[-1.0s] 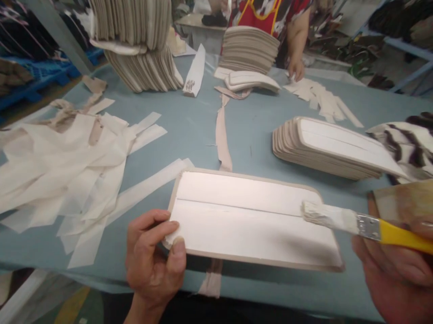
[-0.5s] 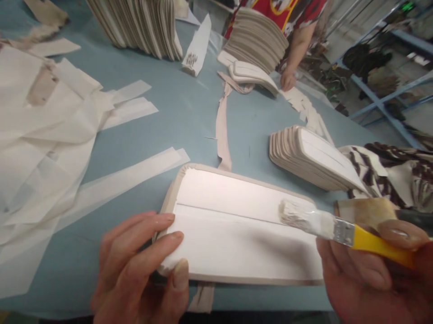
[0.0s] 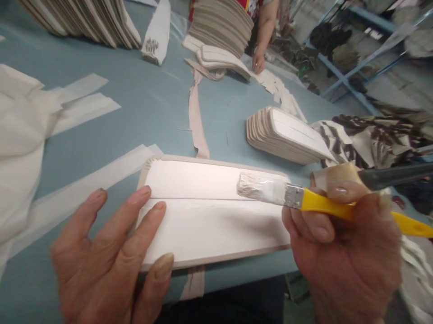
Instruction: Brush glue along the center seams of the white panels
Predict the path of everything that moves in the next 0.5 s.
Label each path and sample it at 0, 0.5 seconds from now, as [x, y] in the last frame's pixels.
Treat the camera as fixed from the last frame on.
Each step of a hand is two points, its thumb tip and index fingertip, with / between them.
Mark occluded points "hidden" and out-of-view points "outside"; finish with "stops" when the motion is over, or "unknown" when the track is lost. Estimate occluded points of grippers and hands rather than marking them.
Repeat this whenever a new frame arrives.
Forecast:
left hand: [151, 257]/[155, 211] [147, 252]/[165, 206]
right hand: [363, 178]/[330, 199] [346, 185]/[324, 200]

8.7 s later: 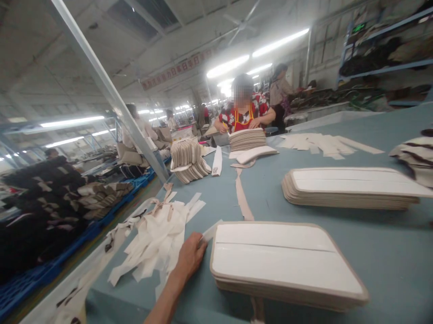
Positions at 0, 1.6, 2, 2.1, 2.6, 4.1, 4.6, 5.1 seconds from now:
yellow-handled glue brush: hidden hidden [200, 258] [187, 257] [207, 248] [245, 233] stops
translucent white fabric strip: [206, 235] [164, 244] [163, 247] [165, 249] [189, 250] [233, 244] stops
translucent white fabric strip: [202, 240] [152, 258] [146, 284] [156, 300] [168, 299] [200, 250] [202, 247] [204, 245]
left hand: [209, 245]/[204, 245] [158, 221]/[168, 229] [150, 256]/[166, 262] [162, 271]/[173, 280] [173, 278]/[188, 283] [211, 242]/[212, 256] unknown

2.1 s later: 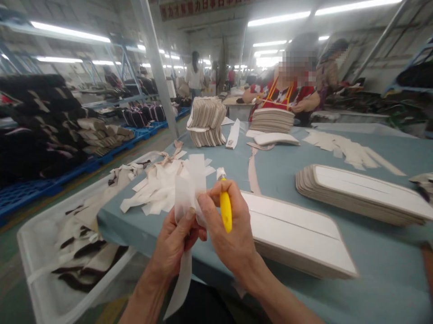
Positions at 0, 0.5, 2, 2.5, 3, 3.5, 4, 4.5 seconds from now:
yellow-handled glue brush: [225, 203] [253, 200] [263, 201] stops
translucent white fabric strip: [198, 191] [229, 198] [248, 207] stops
translucent white fabric strip: [184, 229] [193, 231] [212, 204] [214, 203] stops
left hand: [197, 208]/[194, 219] [204, 216]/[207, 225] [224, 200]/[220, 212] unknown
right hand: [201, 194]/[211, 200] [232, 186]/[244, 192] [255, 208]/[254, 201] [255, 208]/[251, 201] [253, 207]/[250, 200] [254, 207]/[251, 201] [253, 207]/[250, 200] [254, 211]/[249, 200]

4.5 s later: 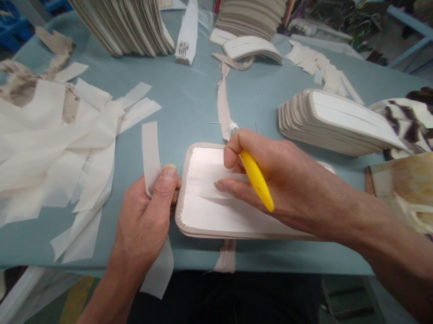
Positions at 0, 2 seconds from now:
translucent white fabric strip: [153, 178] [163, 182]
left hand: [170, 169]/[171, 194] [195, 180]/[176, 198]

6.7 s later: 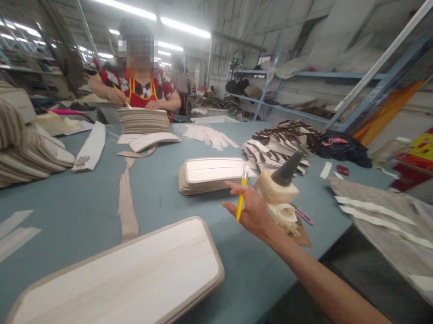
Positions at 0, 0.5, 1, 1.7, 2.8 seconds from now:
yellow-handled glue brush: [242, 198] [226, 166] [224, 164] [162, 260] [142, 285]
white panel with beige trim: [216, 169] [213, 170] [203, 174] [85, 316] outside
right hand: [226, 202]/[230, 194] [223, 184]/[222, 172] [206, 190]/[215, 173] [162, 318]/[133, 299] outside/[120, 316]

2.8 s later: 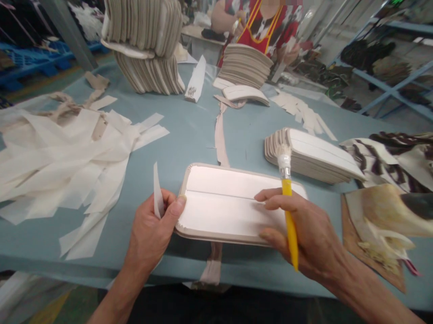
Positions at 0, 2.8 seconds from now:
yellow-handled glue brush: [289, 205] [327, 190]
right hand: [251, 229]/[261, 214] [297, 182]/[300, 204]

